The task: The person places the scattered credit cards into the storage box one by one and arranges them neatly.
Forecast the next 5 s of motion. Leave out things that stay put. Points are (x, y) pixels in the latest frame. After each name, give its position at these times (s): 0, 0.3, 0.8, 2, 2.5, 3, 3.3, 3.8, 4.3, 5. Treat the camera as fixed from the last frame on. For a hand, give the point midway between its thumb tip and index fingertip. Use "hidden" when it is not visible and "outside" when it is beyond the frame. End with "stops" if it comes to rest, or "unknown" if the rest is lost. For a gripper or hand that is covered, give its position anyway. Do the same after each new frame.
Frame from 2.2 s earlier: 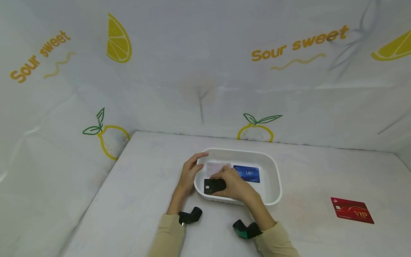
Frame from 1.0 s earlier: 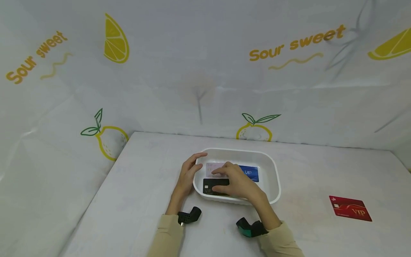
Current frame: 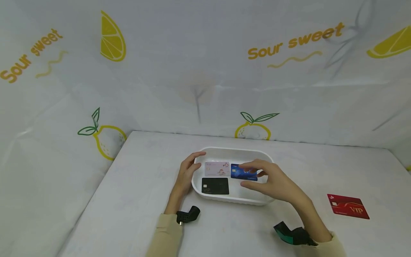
right hand: (246, 177) (260, 179) (290, 183) (337, 195) (350, 204) (352, 209) (352, 209) (350, 205) stops

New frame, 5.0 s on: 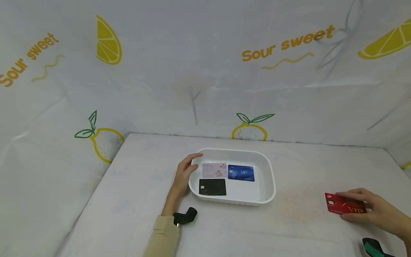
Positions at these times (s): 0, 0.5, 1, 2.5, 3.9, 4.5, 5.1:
red VIP credit card: (346, 205) (344, 203) (339, 200) (316, 181) (257, 176) (249, 179) (242, 185)
right hand: (346, 204) (344, 201) (339, 200) (318, 184) (257, 177) (249, 182) (241, 187)

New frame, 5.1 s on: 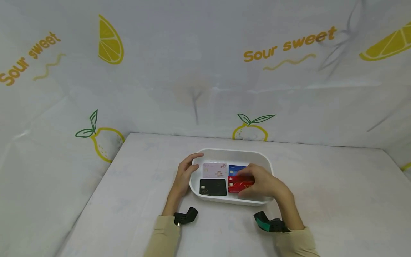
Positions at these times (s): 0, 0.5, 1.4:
right hand: (242, 187) (241, 193) (229, 188)

